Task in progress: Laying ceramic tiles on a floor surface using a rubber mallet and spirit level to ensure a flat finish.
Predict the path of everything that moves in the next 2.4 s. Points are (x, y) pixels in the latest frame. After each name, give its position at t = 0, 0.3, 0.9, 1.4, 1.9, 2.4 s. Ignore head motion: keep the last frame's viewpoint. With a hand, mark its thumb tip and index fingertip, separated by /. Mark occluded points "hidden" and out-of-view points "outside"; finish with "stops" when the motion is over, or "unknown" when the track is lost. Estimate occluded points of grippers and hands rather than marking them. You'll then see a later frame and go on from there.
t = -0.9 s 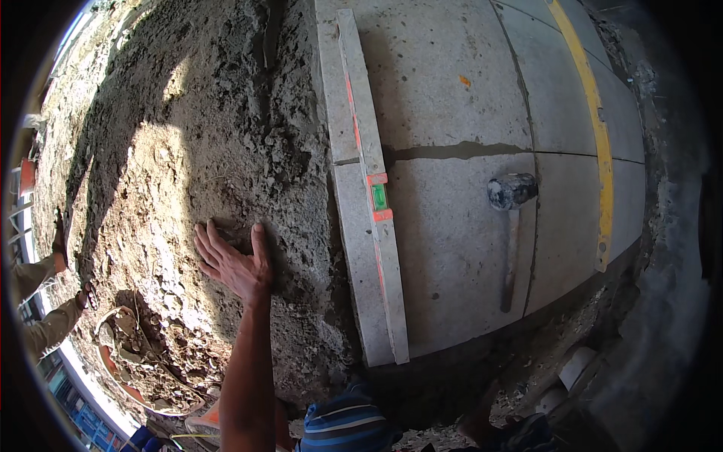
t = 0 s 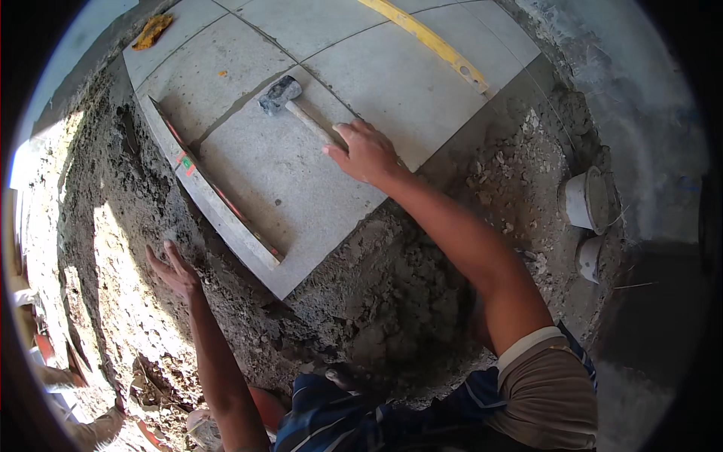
rubber mallet with wooden handle: (296, 110) (292, 119) (332, 218) (312, 120) (306, 110) (305, 126)
left hand: (172, 238)/(147, 242) (279, 216)/(256, 167) (288, 227)/(279, 164) (297, 217)/(285, 150) stops
right hand: (333, 149)/(343, 131) (321, 157)/(329, 148) (372, 246)/(376, 229) (344, 153)/(349, 140) (335, 142)/(343, 128) (340, 160)/(345, 145)

